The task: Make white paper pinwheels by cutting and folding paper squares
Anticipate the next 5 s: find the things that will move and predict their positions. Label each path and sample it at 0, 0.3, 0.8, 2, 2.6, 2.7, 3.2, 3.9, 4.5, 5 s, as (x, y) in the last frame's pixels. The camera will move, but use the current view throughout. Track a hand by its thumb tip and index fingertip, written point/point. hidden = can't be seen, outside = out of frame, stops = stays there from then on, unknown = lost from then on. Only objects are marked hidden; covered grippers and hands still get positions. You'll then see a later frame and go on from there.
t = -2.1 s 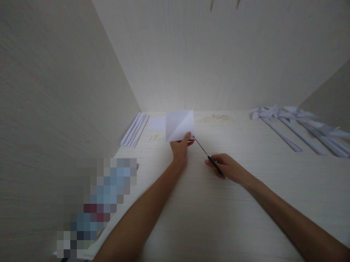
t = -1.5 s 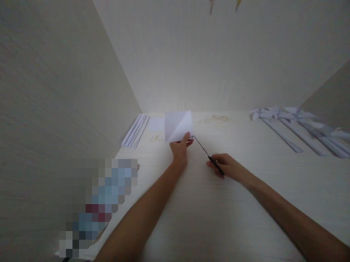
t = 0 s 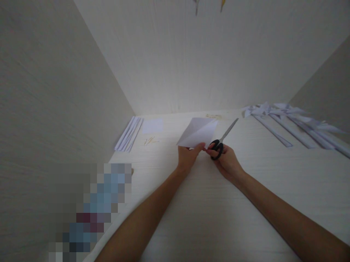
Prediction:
white paper square: (199, 133) (198, 134) (200, 133) (199, 135) (198, 141) (199, 141) (188, 134) (191, 133) (195, 133) (195, 135)
black-handled scissors: (221, 140) (222, 140) (223, 140) (229, 135) (234, 134) (236, 133) (222, 140) stops
left hand: (205, 143)/(202, 145) (205, 143)/(201, 144) (205, 144)/(202, 148) (190, 137)/(187, 136) (200, 144)/(195, 139) (201, 146)/(197, 140) (194, 138)/(189, 137) (203, 143)/(198, 141) (206, 145)/(199, 142) (204, 144)/(201, 142)
right hand: (206, 150)/(210, 148) (206, 150)/(210, 148) (206, 150)/(210, 148) (213, 144)/(218, 143) (217, 143)/(221, 141) (218, 141)/(223, 141) (207, 148)/(212, 148) stops

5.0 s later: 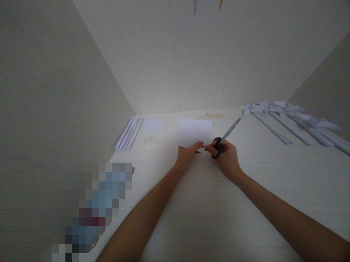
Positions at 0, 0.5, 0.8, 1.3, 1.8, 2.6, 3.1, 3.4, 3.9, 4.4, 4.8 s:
white paper square: (195, 133) (192, 133) (180, 129) (173, 127) (174, 128) (174, 127) (173, 127) (173, 127) (172, 127) (191, 131) (198, 132)
black-handled scissors: (222, 139) (223, 138) (211, 148) (207, 156) (208, 156) (207, 157) (207, 156) (207, 156) (207, 156) (219, 141) (219, 141)
left hand: (203, 142)/(200, 141) (201, 140)/(199, 143) (192, 136)/(189, 137) (186, 133)/(183, 134) (187, 133)/(185, 135) (187, 133)/(183, 134) (187, 133)/(183, 134) (187, 133)/(183, 134) (186, 133)/(183, 134) (202, 141)/(199, 140) (205, 143)/(204, 144)
right hand: (205, 147)/(211, 147) (207, 144)/(211, 147) (204, 152)/(213, 165) (201, 161)/(215, 169) (201, 162)/(215, 169) (201, 162)/(215, 169) (201, 161)/(215, 167) (200, 161)/(215, 167) (201, 163)/(216, 168) (204, 148)/(205, 150) (207, 145)/(207, 147)

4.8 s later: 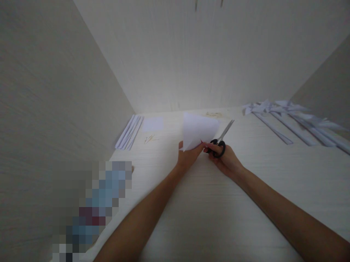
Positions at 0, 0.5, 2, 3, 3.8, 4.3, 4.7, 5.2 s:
white paper square: (198, 131) (194, 130) (197, 138) (206, 136) (195, 131) (197, 132) (201, 134) (201, 132)
black-handled scissors: (220, 140) (220, 141) (223, 139) (233, 137) (219, 148) stops
left hand: (205, 142)/(204, 143) (203, 141)/(201, 139) (197, 142)/(197, 137) (212, 146)/(207, 138) (203, 138)/(198, 134) (204, 139)/(199, 136) (206, 141)/(201, 137) (208, 143)/(203, 139)
right hand: (207, 144)/(208, 146) (206, 147)/(206, 147) (211, 149)/(213, 149) (217, 138)/(219, 143) (202, 153)/(206, 154) (202, 152)/(207, 152) (203, 151)/(209, 153) (204, 149)/(209, 154)

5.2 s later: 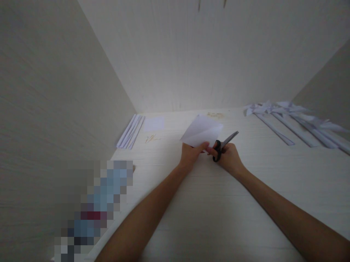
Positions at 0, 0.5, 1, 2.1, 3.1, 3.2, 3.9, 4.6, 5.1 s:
white paper square: (202, 132) (183, 127) (197, 131) (203, 134) (198, 130) (199, 130) (183, 127) (180, 126) (179, 127)
black-handled scissors: (221, 146) (213, 143) (218, 140) (217, 142) (219, 141) (219, 141) (213, 147) (212, 161) (212, 160)
left hand: (209, 143)/(205, 139) (194, 134)/(189, 132) (203, 138)/(199, 137) (208, 141)/(205, 142) (207, 141)/(204, 138) (208, 142)/(205, 140) (194, 135)/(192, 135) stops
right hand: (205, 149)/(210, 154) (205, 149)/(209, 157) (207, 147)/(210, 152) (208, 146)/(211, 155) (207, 146)/(211, 154) (208, 146)/(212, 155) (208, 152)/(214, 165) (206, 166)/(220, 173) (205, 167)/(221, 172)

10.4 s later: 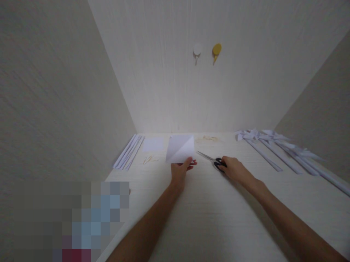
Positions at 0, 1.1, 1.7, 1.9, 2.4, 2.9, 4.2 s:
white paper square: (181, 149) (183, 151) (189, 153) (189, 153) (188, 152) (189, 154) (191, 159)
left hand: (192, 157)/(192, 158) (194, 160)/(193, 160) (199, 162)/(195, 160) (199, 162)/(195, 159) (199, 162)/(195, 159) (179, 154)/(178, 151) (189, 160)/(187, 159)
right hand: (219, 165)/(221, 167) (198, 166)/(197, 161) (202, 170)/(201, 171) (205, 166)/(204, 168) (199, 166)/(202, 168) (199, 167)/(202, 168) (197, 170)/(196, 169)

